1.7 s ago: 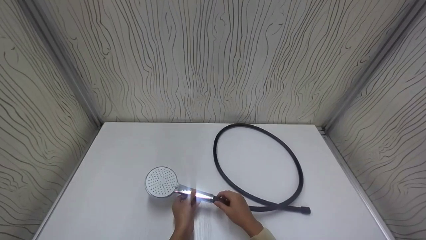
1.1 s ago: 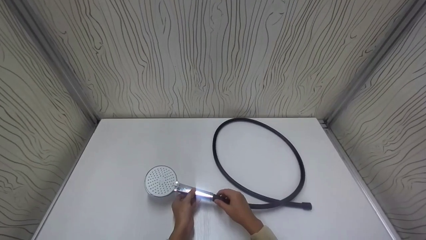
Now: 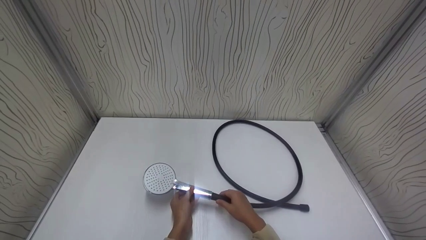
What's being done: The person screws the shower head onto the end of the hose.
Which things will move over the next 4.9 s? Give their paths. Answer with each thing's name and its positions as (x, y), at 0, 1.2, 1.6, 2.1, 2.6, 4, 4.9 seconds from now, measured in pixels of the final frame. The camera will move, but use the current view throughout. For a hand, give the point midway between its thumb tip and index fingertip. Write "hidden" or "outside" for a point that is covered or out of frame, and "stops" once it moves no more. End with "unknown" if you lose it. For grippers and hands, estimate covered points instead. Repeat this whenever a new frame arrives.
chrome shower head: (170, 183) (169, 185) (169, 186) (169, 187) stops

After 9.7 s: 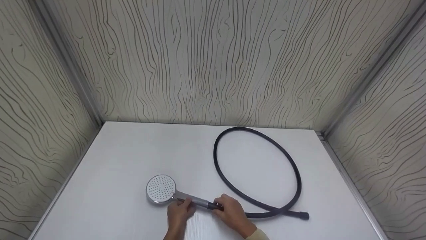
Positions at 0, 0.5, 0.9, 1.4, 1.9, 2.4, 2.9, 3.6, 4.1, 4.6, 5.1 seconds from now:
left hand: (195, 204) (195, 205) (194, 205) (195, 209) (191, 206) (193, 196) (194, 191) (195, 190) (197, 189) (198, 191) (195, 194)
right hand: (218, 215) (218, 214) (216, 214) (217, 215) (222, 207) (224, 201) (225, 198) (225, 196) (225, 194) (226, 195) (226, 199)

